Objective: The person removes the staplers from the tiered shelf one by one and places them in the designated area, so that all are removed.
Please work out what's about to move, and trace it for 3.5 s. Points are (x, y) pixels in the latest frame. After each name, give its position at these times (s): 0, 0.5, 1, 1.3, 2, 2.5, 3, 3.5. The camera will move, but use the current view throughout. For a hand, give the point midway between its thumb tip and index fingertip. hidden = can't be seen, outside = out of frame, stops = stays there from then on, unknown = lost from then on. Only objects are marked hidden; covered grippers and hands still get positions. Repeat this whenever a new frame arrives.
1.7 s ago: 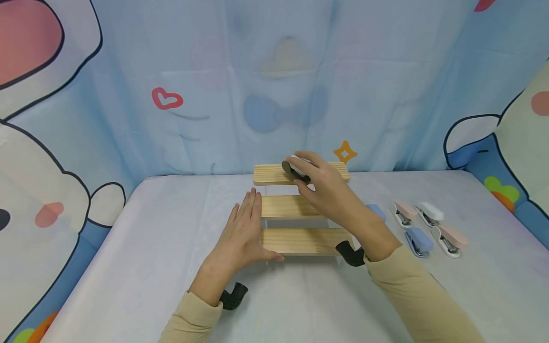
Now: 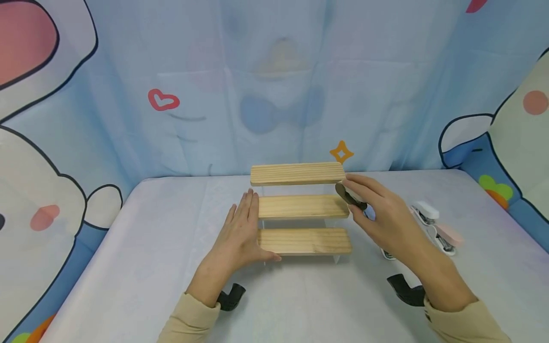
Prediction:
dark green and white stapler: (351, 195) (368, 205) (382, 217) (389, 224) (401, 247) (406, 261) (405, 274) (407, 278)
right hand: (359, 195) (376, 205) (388, 216) (392, 221) (405, 244) (410, 257) (407, 269) (407, 276)

